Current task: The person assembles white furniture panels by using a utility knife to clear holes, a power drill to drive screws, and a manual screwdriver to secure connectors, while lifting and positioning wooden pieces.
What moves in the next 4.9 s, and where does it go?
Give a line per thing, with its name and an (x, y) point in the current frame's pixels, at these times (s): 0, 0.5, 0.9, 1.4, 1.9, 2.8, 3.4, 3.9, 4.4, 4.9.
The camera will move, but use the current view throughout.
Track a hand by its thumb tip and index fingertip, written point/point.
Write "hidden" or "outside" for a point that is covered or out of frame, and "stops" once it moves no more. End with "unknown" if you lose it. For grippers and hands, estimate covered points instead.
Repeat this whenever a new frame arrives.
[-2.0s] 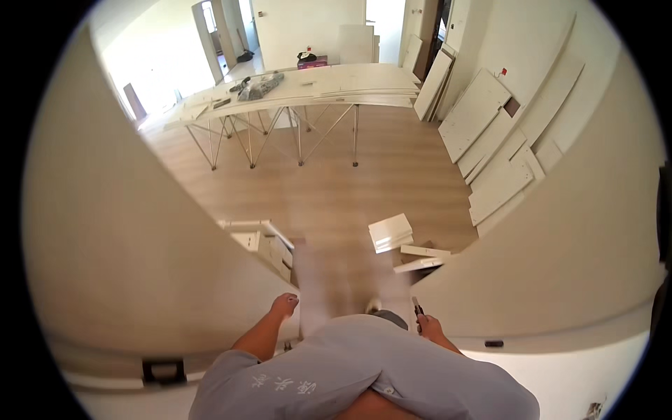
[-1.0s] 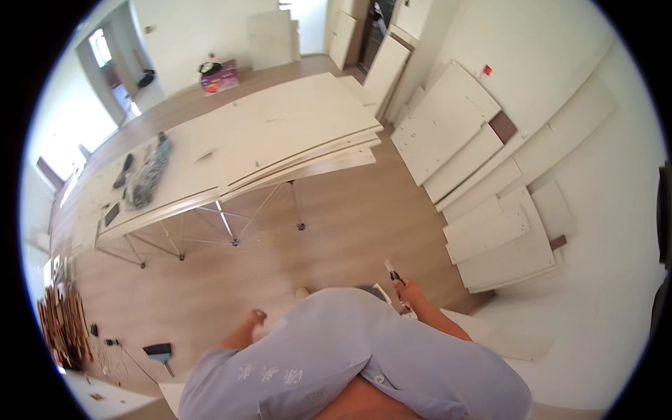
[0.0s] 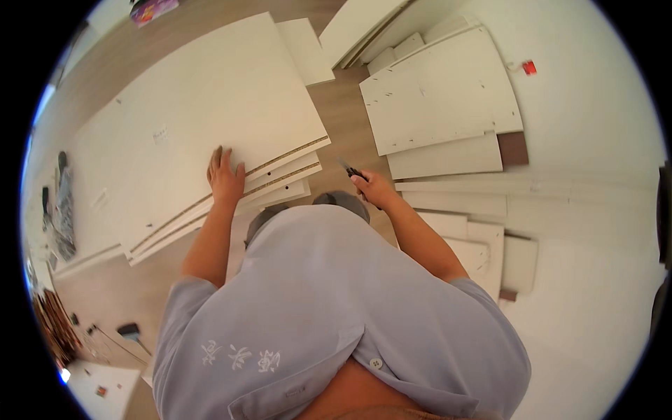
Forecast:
black utility knife: (356, 174) (341, 138) (339, 136) (337, 139) (334, 139) (332, 138) (336, 127) (337, 135) (342, 164) (330, 166)
left hand: (239, 165)/(229, 150) (243, 150)/(221, 141) stops
right hand: (353, 179)/(357, 185) (347, 141)/(348, 137) (350, 134)/(349, 130) (345, 140)/(342, 135) (349, 138)/(343, 133) (341, 135)/(340, 133) (333, 138)/(342, 138) (331, 145)/(331, 146) (346, 168)/(342, 164) (334, 167)/(338, 161)

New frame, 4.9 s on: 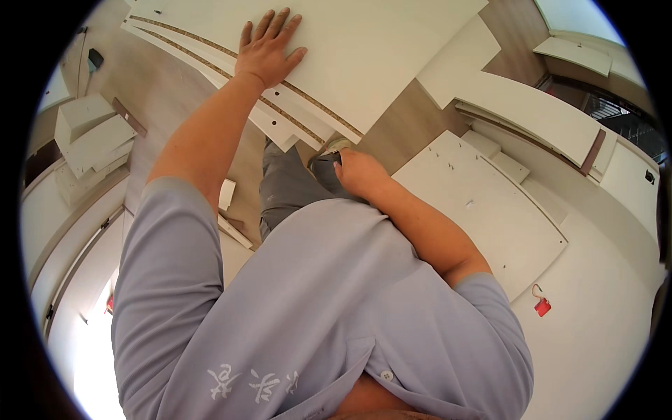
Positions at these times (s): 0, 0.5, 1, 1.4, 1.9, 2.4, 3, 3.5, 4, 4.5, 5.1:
black utility knife: (335, 157) (332, 155) (332, 154) (338, 153) (335, 152) (335, 153) (333, 146) (332, 144) (333, 144) (338, 153) (339, 155)
right hand: (336, 164)/(346, 163) (329, 159)/(339, 157) (329, 157)/(340, 158) (338, 158)/(349, 156) (334, 156)/(345, 154) (335, 159)/(345, 156) (319, 146)/(322, 152) (321, 145)/(325, 153) (322, 146)/(324, 154) (323, 153)/(322, 151) (329, 152)/(336, 151)

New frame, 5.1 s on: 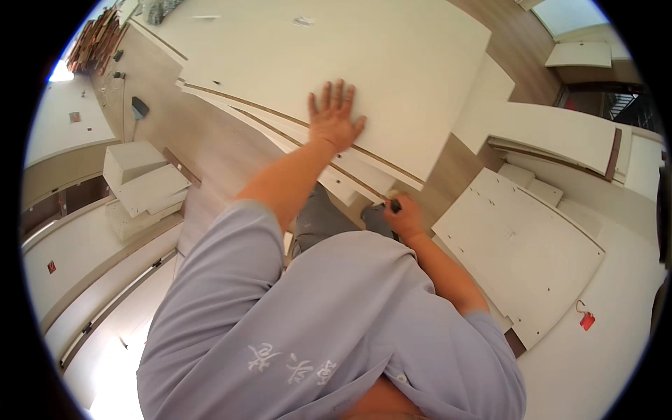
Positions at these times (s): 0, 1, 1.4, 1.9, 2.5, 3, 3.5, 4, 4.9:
black utility knife: (395, 206) (388, 221) (426, 202) (448, 179) (326, 264) (260, 244) (222, 165) stops
white notched panel with groove: (310, 58) (326, 36) (329, 35) (325, 39) stops
white notched panel with groove: (352, 174) (315, 147) (343, 141) (403, 131) (233, 114) stops
left hand: (361, 117)/(351, 86) (207, 73)/(201, 70) (211, 101)/(199, 100) (239, 131)/(222, 131) (220, 110)/(217, 110) (218, 61)/(223, 56) (249, 63)/(271, 51) stops
right hand: (386, 204)/(392, 202) (398, 201)/(394, 205) (443, 180)/(438, 182) (462, 160)/(456, 158) (320, 254)/(320, 256) (265, 236)/(263, 237) (217, 160)/(217, 169) (221, 155)/(223, 165) (223, 158)/(222, 165)

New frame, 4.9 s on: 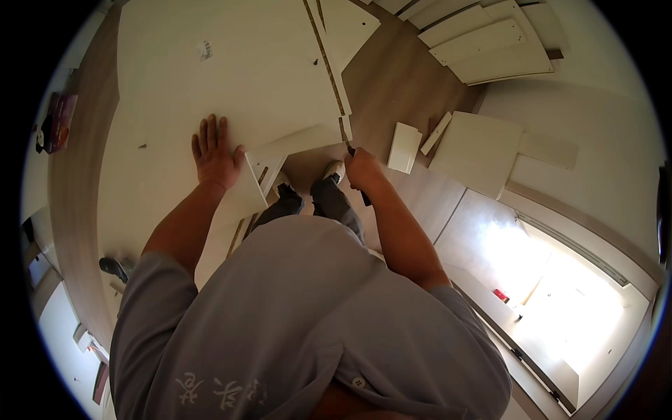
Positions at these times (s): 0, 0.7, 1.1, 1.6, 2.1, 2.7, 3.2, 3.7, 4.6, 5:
black utility knife: (352, 152) (352, 151) (352, 156) (350, 157) (350, 153) (364, 157) (353, 145) (352, 151) (374, 182) (354, 124)
right hand: (345, 156)/(352, 161) (349, 156)/(359, 158) (348, 161)/(358, 163) (344, 160)/(354, 161) (347, 153)/(355, 156) (350, 155)/(356, 161) (342, 139)/(341, 144) (344, 144)/(341, 146) (365, 166)/(366, 168) (351, 128)/(360, 129)

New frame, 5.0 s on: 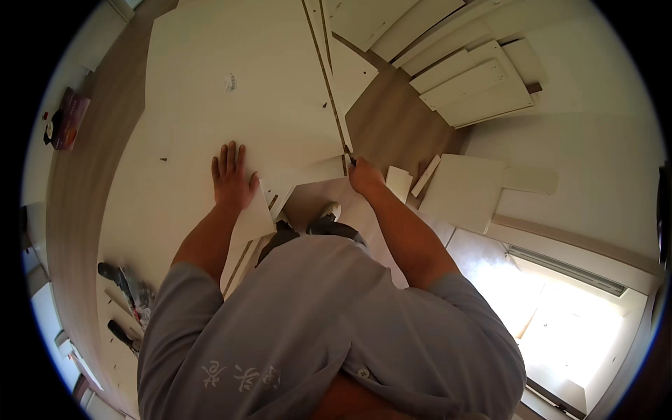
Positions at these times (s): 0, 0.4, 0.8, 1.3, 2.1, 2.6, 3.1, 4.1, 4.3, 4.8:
right hand: (351, 165)/(358, 166) (351, 167)/(360, 168) (348, 170)/(358, 171) (349, 170)/(357, 169) (344, 167)/(354, 168) (343, 167)/(352, 168) (349, 158)/(354, 168) (344, 153)/(350, 157) stops

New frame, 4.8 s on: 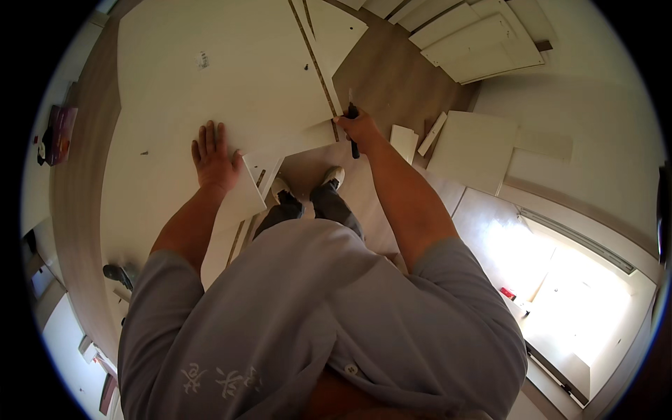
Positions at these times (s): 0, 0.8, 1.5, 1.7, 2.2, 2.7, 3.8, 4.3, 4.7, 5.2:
black utility knife: (353, 118) (350, 116) (340, 123) (304, 163) (194, 282) (213, 321) (174, 303) stops
white notched panel with groove: (206, 78) (206, 78) (206, 78) (206, 78) (206, 78) (206, 78) (203, 80) (201, 112) (204, 115) (216, 109)
right hand: (335, 119)/(340, 117) (338, 120)/(344, 126) (328, 125)/(335, 128) (302, 162)/(307, 161) (229, 269)/(216, 249) (259, 204)/(256, 194) (348, 139)/(350, 130) (326, 122)/(339, 119) (330, 124)/(347, 118) (348, 106)/(349, 123)

